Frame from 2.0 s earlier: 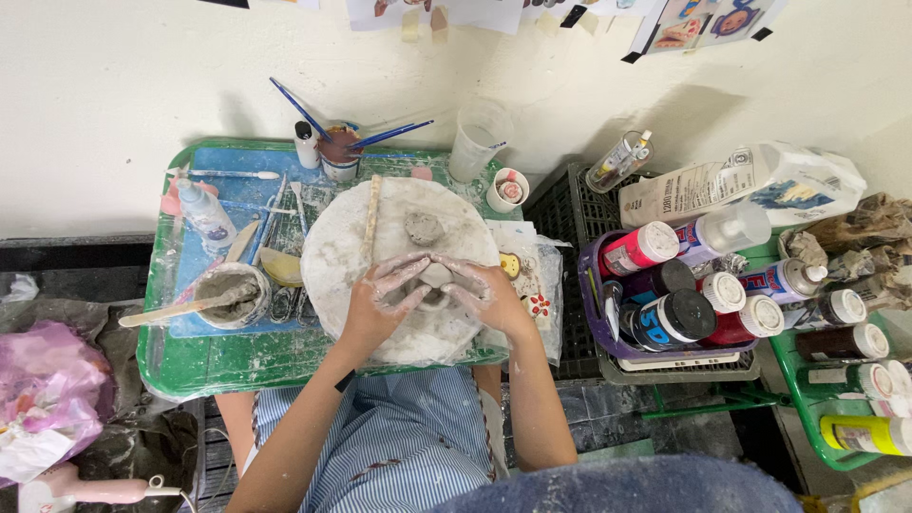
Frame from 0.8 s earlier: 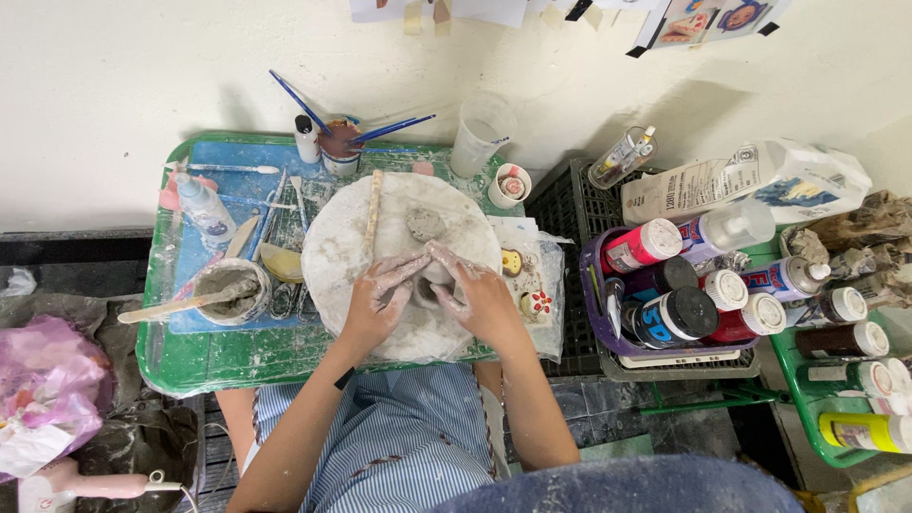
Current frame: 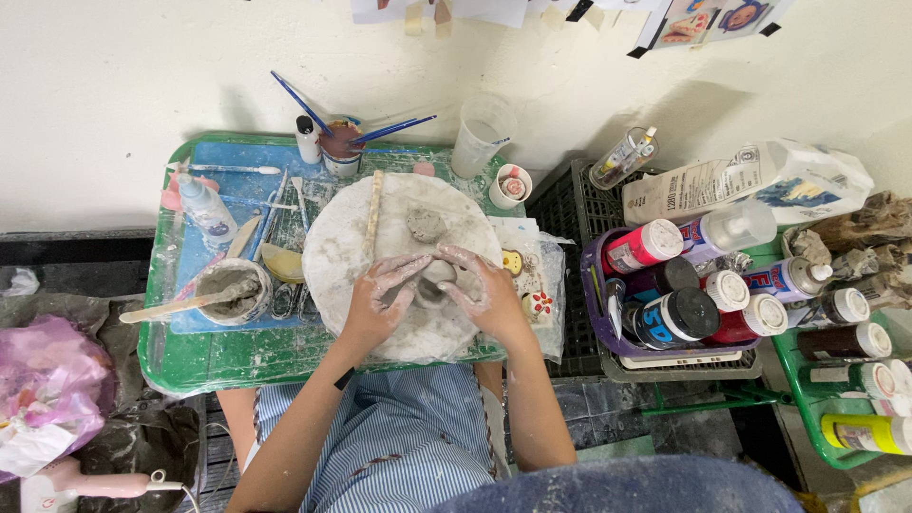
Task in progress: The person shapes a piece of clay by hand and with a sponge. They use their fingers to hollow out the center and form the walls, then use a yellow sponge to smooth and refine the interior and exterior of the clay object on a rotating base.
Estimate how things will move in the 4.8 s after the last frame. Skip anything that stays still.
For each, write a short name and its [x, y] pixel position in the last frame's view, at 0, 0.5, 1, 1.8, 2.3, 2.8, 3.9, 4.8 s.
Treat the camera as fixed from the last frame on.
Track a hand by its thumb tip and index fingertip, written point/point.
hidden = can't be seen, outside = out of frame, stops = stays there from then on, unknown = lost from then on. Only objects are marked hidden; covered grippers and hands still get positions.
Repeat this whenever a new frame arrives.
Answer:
left hand: [410, 294]/[424, 261] [411, 293]/[426, 263] [410, 291]/[425, 262] [413, 300]/[428, 266] [404, 289]/[414, 249] [424, 307]/[430, 262] [404, 283]/[419, 266] [400, 287]/[415, 268]
right hand: [443, 287]/[444, 249] [434, 286]/[440, 244] [458, 285]/[452, 243] [433, 275]/[437, 253] [440, 276]/[427, 247] [433, 304]/[454, 253] [429, 290]/[435, 254] [431, 297]/[433, 251]

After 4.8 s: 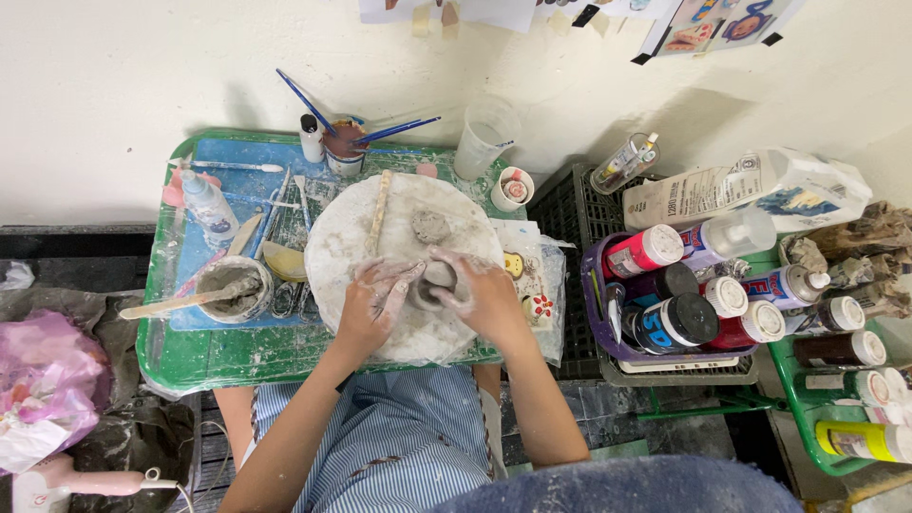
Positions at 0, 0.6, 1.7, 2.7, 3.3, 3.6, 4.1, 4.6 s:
small grey clay pot: [435, 282] [431, 286] [429, 283] [433, 283] [419, 284] [412, 284] [401, 282] [396, 280]
yellow sponge: [285, 262] [285, 262] [285, 262] [285, 262] [285, 262] [285, 262] [285, 262] [324, 268]
left hand: [403, 286]/[418, 268] [402, 285]/[414, 271] [392, 275]/[410, 267] [430, 322]/[412, 275] [419, 320]/[397, 261] [428, 311]/[402, 260] [413, 309]/[400, 254] [298, 273]/[299, 253]
right hand: [433, 297]/[436, 251] [432, 288]/[426, 249] [440, 296]/[436, 248] [463, 307]/[456, 278] [472, 311]/[463, 296] [450, 316]/[437, 285] [442, 324]/[429, 304] [456, 287]/[452, 268]

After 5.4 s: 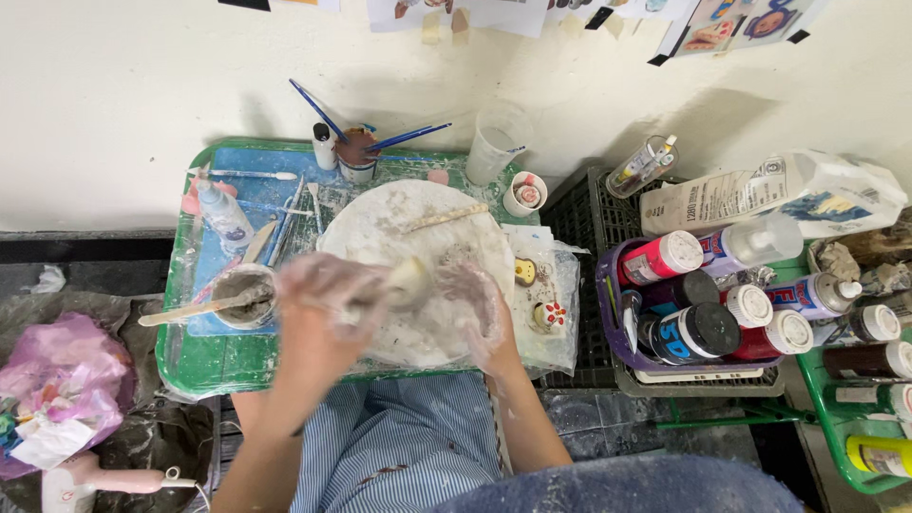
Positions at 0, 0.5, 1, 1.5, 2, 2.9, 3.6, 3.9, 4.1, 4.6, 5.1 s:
small grey clay pot: [406, 283] [406, 283] [402, 281] [401, 279] [403, 281] [399, 282] [406, 286] [406, 285] [411, 288] [423, 289] [427, 292]
yellow sponge: [403, 282] [472, 293] [471, 294] [454, 286] [454, 285] [452, 284] [462, 298] [449, 307] [464, 300] [467, 311] hidden
left hand: [393, 301]/[384, 278] [440, 331]/[436, 299] [419, 310]/[399, 270] [418, 297]/[406, 252] [419, 295]/[411, 258] [416, 291]/[408, 259] [408, 322]/[397, 251] [408, 317]/[396, 257] [409, 324]/[396, 258] [418, 328]/[405, 264] [444, 309]/[422, 263]
right hand: [459, 318]/[464, 269] [479, 304]/[501, 265] [465, 299]/[470, 280] [446, 282]/[450, 271] [442, 280]/[440, 262] [437, 279]/[437, 267] [448, 289]/[452, 287] [436, 294]/[450, 295] [453, 285]/[461, 288] [458, 294]/[482, 283] [464, 307]/[452, 287]

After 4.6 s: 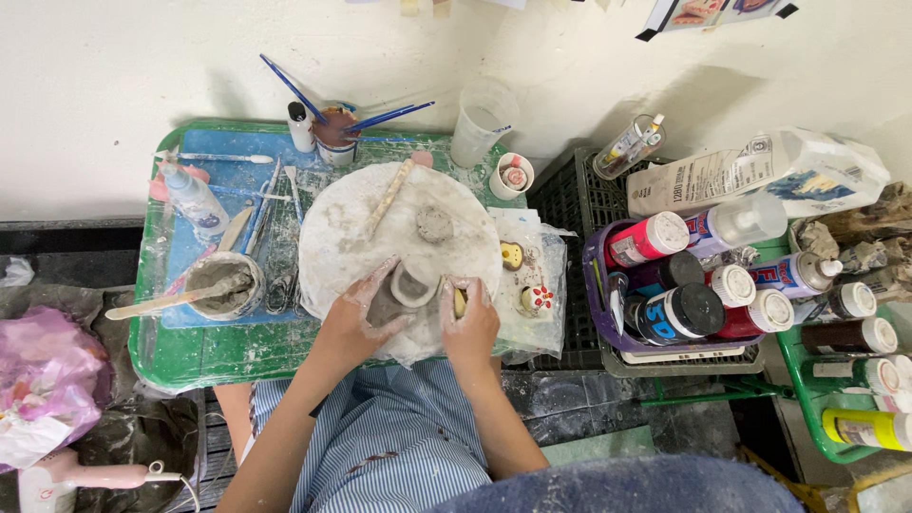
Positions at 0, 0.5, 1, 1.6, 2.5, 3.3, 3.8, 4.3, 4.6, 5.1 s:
small grey clay pot: [413, 282] [417, 285] [413, 285] [405, 283] [416, 288] [444, 273] [444, 276] [437, 274] [436, 268] [433, 267]
yellow sponge: [459, 302] hidden hidden hidden [468, 258] [481, 287] [467, 282] [452, 274] [435, 286] hidden
left hand: [408, 323]/[394, 257] [435, 302]/[411, 255] [439, 302]/[410, 256] [435, 302]/[403, 243] [439, 309]/[419, 261] [426, 282]/[447, 239] [422, 264]/[449, 241] [403, 249]/[431, 225] [394, 249]/[423, 225] [394, 258]/[427, 234]
right hand: [449, 286]/[474, 273] [455, 299]/[442, 279] [446, 293]/[427, 267] [432, 300]/[398, 278] [437, 259]/[450, 247] [471, 287]/[481, 267] [468, 290]/[464, 271] [457, 284]/[459, 263] [440, 301]/[433, 278] [449, 313]/[435, 284]

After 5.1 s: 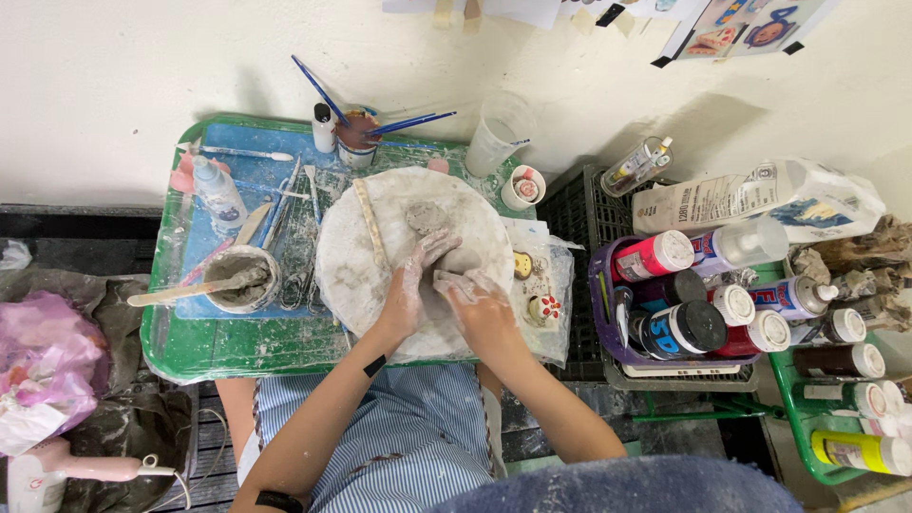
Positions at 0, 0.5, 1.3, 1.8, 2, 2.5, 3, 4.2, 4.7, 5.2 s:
small grey clay pot: [452, 268] [451, 270] [461, 276] [462, 270] [466, 271] [472, 269] [475, 267] [473, 271] stops
yellow sponge: hidden hidden [496, 313] [505, 308] [508, 306] [509, 307] [506, 310] hidden [474, 296] [495, 293]
left hand: [415, 257]/[446, 236] [416, 255]/[453, 241] [452, 313]/[445, 241] [455, 307]/[446, 240] [463, 308]/[449, 242] stops
right hand: [460, 314]/[449, 285] [471, 303]/[457, 281] [484, 311]/[488, 295] [482, 329]/[474, 311] [497, 299]/[502, 284] [501, 304]/[507, 294] [497, 303]/[502, 291] [507, 298]/[495, 282] [477, 303]/[469, 284] [479, 293]/[484, 275]

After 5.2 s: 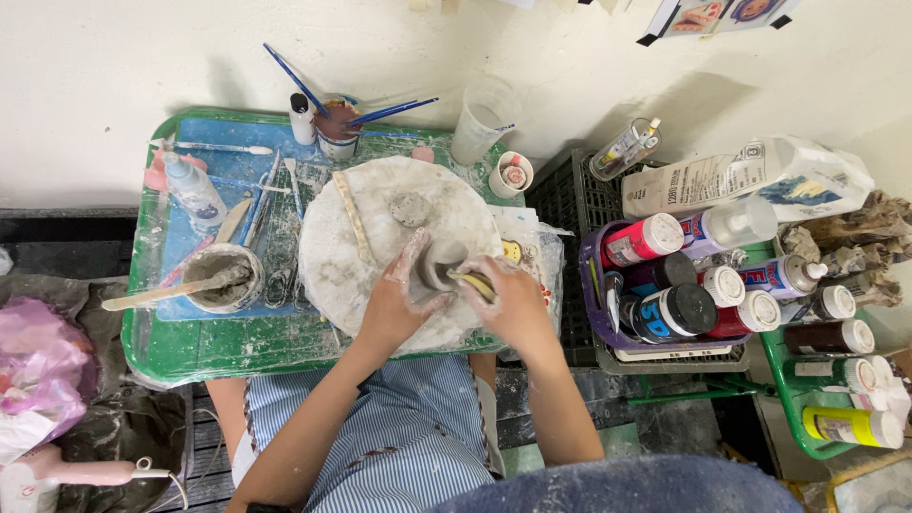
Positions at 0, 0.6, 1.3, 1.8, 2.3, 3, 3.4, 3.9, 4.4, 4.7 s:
yellow sponge: [476, 285] [512, 279] [523, 293] hidden hidden hidden [496, 287] [476, 290] [499, 276] [479, 278]
left hand: [450, 299]/[423, 234] [443, 301]/[420, 234] [440, 323]/[410, 257] [430, 308]/[401, 249] [424, 303]/[396, 244] [405, 300]/[384, 231] [382, 276]/[367, 218] [450, 297]/[433, 233] [441, 313]/[426, 236] [435, 306]/[424, 239]
right hand: [460, 285]/[465, 267] [499, 283]/[500, 264] [506, 285]/[513, 278] [461, 282]/[449, 273] [473, 291]/[456, 285] [463, 308]/[457, 300] [501, 287]/[487, 283] [466, 291]/[472, 275] [489, 277]/[492, 256] [480, 287]/[474, 259]

